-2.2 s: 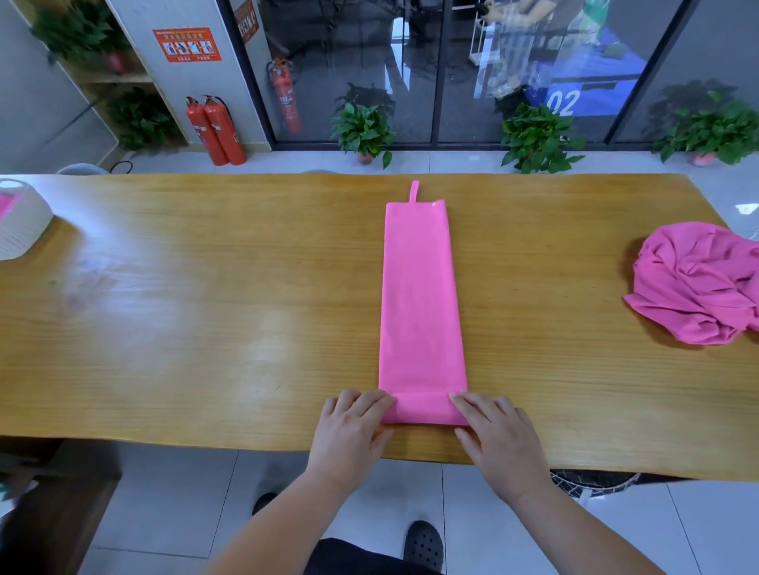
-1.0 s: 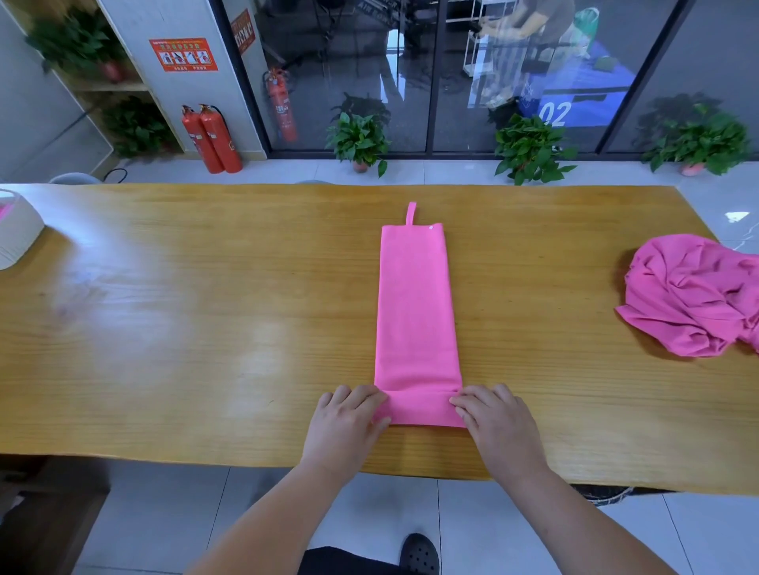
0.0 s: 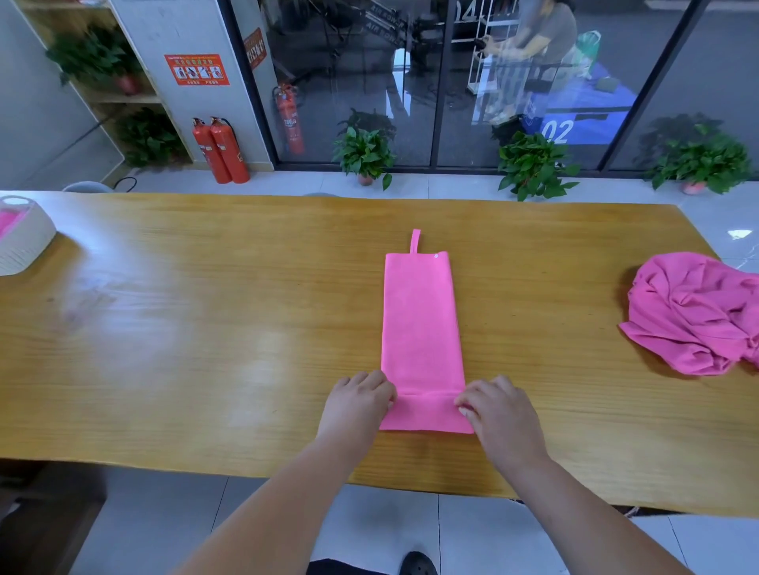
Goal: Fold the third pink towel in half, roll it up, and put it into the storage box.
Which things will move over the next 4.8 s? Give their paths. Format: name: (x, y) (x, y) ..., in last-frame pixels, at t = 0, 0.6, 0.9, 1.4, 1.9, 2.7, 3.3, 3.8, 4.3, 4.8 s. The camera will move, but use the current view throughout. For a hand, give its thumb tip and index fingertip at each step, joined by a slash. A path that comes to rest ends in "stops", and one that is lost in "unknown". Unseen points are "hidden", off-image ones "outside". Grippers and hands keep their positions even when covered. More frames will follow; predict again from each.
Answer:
pink towel with hanging loop (third): (421, 341) (421, 335) (421, 355) (422, 353) (422, 351) (427, 370) (427, 366) (428, 400) (426, 389) (428, 386)
left hand: (377, 415)/(386, 409) (387, 408)/(386, 382) (389, 425)/(382, 404) (379, 397)/(385, 400) (385, 409)/(384, 382) (386, 396)/(395, 393) (391, 406)/(391, 372) (391, 417)/(387, 400) (398, 414)/(394, 399) (397, 412)/(396, 381)
right hand: (461, 415)/(459, 409) (458, 415)/(460, 385) (460, 427)/(461, 406) (461, 402)/(456, 398) (453, 414)/(456, 380) (461, 398)/(468, 400) (458, 417)/(457, 375) (462, 425)/(457, 404) (459, 388)/(454, 387) (454, 424)/(461, 388)

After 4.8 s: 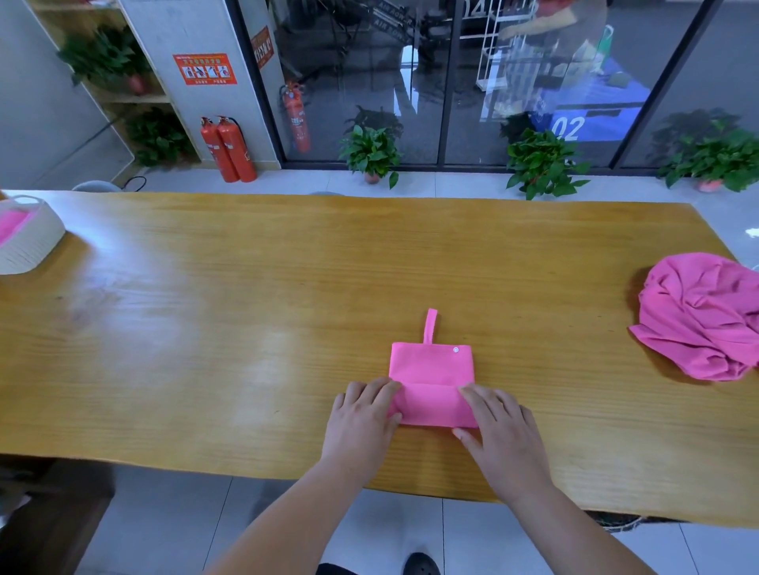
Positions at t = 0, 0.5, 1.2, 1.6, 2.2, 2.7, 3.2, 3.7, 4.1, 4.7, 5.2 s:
pink towel with hanging loop (third): (432, 390) (431, 419) (429, 397) (419, 398) (324, 359) (186, 372) (129, 410) (18, 439) outside outside outside
left hand: (400, 416)/(399, 384) (405, 421)/(394, 396) (416, 394)/(391, 401) (432, 382)/(385, 353) (336, 341)/(326, 328) (225, 357)/(224, 344) (180, 419)/(186, 337) (108, 428)/(117, 366) (80, 448)/(86, 410) outside outside
right hand: (458, 429)/(465, 392) (458, 431)/(446, 399) (438, 402)/(447, 392) (428, 399)/(422, 409) (363, 377)/(368, 356) (264, 354)/(259, 342) (249, 315)/(234, 299) (120, 353)/(81, 369) (77, 400)/(21, 400) outside outside

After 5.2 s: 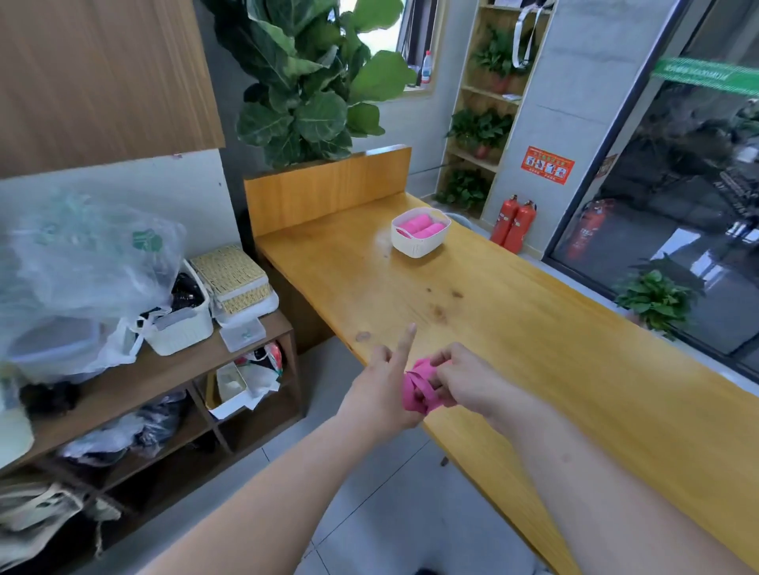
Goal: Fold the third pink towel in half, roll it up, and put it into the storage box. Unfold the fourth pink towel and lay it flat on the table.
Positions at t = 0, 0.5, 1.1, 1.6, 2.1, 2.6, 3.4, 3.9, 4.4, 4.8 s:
pink towel with hanging loop (third): (420, 388) (374, 309) (398, 242) (409, 225) (412, 206) (413, 212) (417, 211) (411, 212) (411, 212) hidden
left hand: (424, 414)/(411, 323) (385, 300)/(337, 279) (399, 231)/(389, 230) (407, 217)/(401, 216) (402, 197)/(406, 202) (404, 208)/(412, 203) (405, 215)/(414, 213) (443, 226)/(460, 209) (539, 324)/(573, 299) (657, 498)/(727, 478)
right hand: (446, 375)/(432, 370) (425, 337)/(418, 332) (401, 235)/(408, 227) (409, 223)/(415, 211) (408, 202)/(424, 198) (409, 212)/(418, 205) (419, 215)/(423, 210) (456, 227)/(469, 219) (554, 331)/(590, 321) (699, 537)/outside

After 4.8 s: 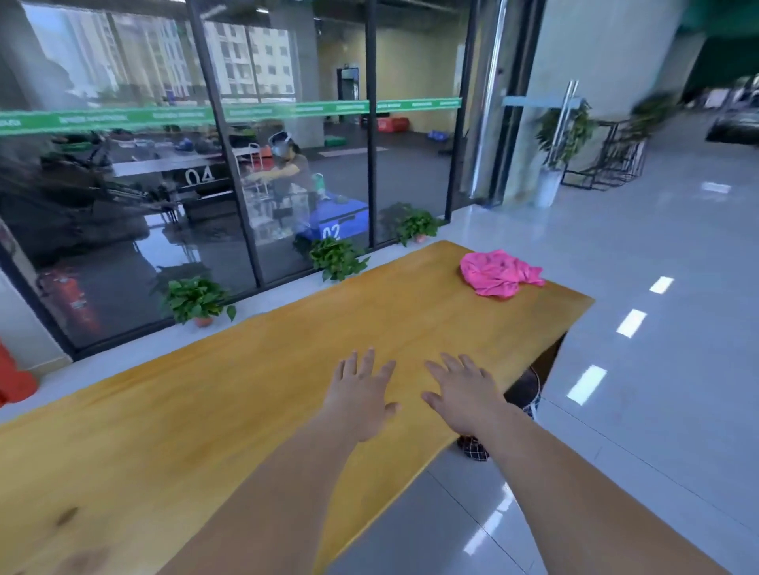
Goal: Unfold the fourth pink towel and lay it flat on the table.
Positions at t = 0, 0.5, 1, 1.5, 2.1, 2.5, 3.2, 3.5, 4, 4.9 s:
pink towel with hanging loop (fourth): (497, 273) (497, 273) (497, 273) (497, 273) (497, 273) (505, 276) (484, 295) (465, 312) (427, 349) (414, 375)
left hand: (399, 399)/(392, 354) (510, 389)/(507, 349) (541, 334)/(536, 309) (548, 295)/(542, 274) (538, 272)/(531, 257) (522, 282)/(519, 263) (507, 302)/(497, 283) (492, 321)/(479, 300) (463, 362)/(442, 337) (437, 359)/(425, 347)
right hand: (423, 389)/(428, 356) (531, 382)/(538, 358) (567, 328)/(571, 314) (568, 291)/(570, 278) (555, 272)/(551, 265) (538, 277)/(531, 264) (517, 297)/(506, 286) (503, 313)/(488, 301) (477, 345)/(456, 335) (464, 329)/(457, 331)

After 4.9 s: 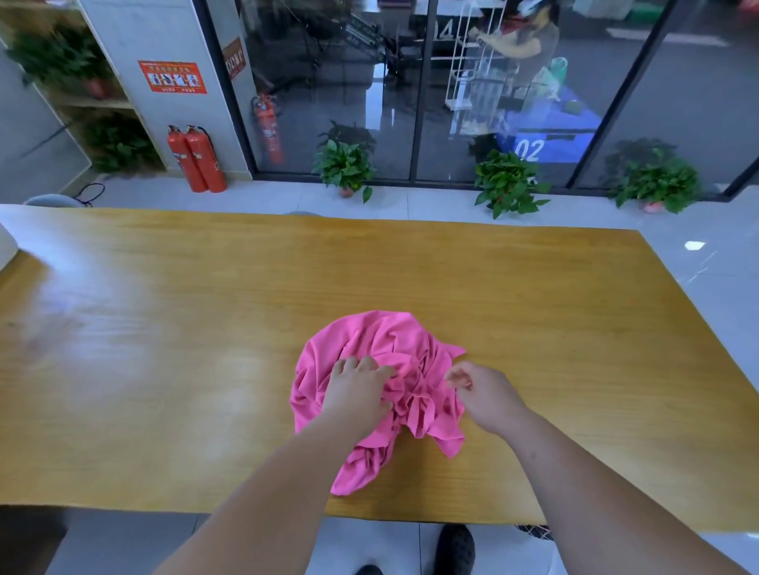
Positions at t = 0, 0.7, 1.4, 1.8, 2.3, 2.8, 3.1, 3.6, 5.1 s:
pink towel with hanging loop (fourth): (377, 385) (389, 390) (415, 362) (418, 365) (414, 366) (435, 316) (453, 300) (430, 311) (519, 357)
left hand: (388, 399)/(391, 370) (389, 305)/(391, 305) (409, 260)/(425, 262) (443, 281)/(440, 262) (421, 287)/(419, 280) (440, 208)/(439, 214) (466, 199)/(458, 194) (453, 323)/(458, 303) (544, 436)/(545, 395)
right hand: (462, 387)/(448, 383) (460, 358)/(436, 342) (538, 264)/(525, 253) (528, 291)/(522, 273) (564, 269)/(556, 269) (573, 211)/(566, 213) (555, 187)/(563, 184) (496, 310)/(496, 298) (702, 419)/(680, 402)

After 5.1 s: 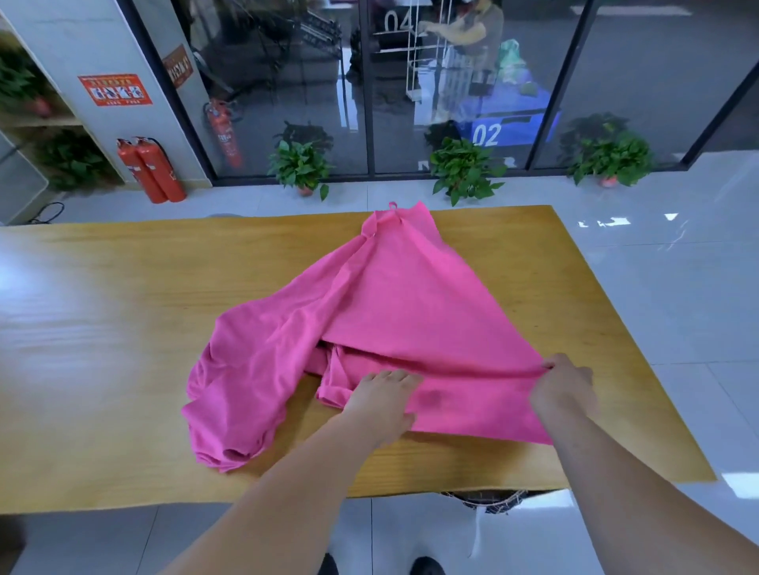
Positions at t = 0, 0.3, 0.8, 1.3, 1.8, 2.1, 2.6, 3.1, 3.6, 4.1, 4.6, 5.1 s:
pink towel with hanging loop (fourth): (374, 338) (390, 344) (390, 344) (367, 335) (330, 318) (330, 295) (344, 306) (337, 313) (337, 318) (330, 328) (344, 360) (354, 369)
left hand: (410, 412)/(417, 374) (418, 445)/(416, 402) (416, 436)/(412, 402) (275, 424)/(288, 390) (215, 298)/(221, 296) (230, 234)/(246, 214) (274, 372)/(284, 360) (250, 357)/(259, 353) (277, 378)/(288, 371) (238, 410)/(249, 397) (270, 440)/(259, 434) (298, 466)/(297, 434)
right hand: (556, 383)/(542, 369) (473, 412)/(469, 382) (478, 396)/(496, 379) (334, 391)/(325, 362) (303, 361)/(291, 318) (304, 332)/(305, 298) (315, 368)/(312, 327) (331, 365)/(332, 334) (340, 382)/(357, 356) (339, 411)/(357, 379) (358, 456)/(372, 416) (399, 457)/(422, 430)

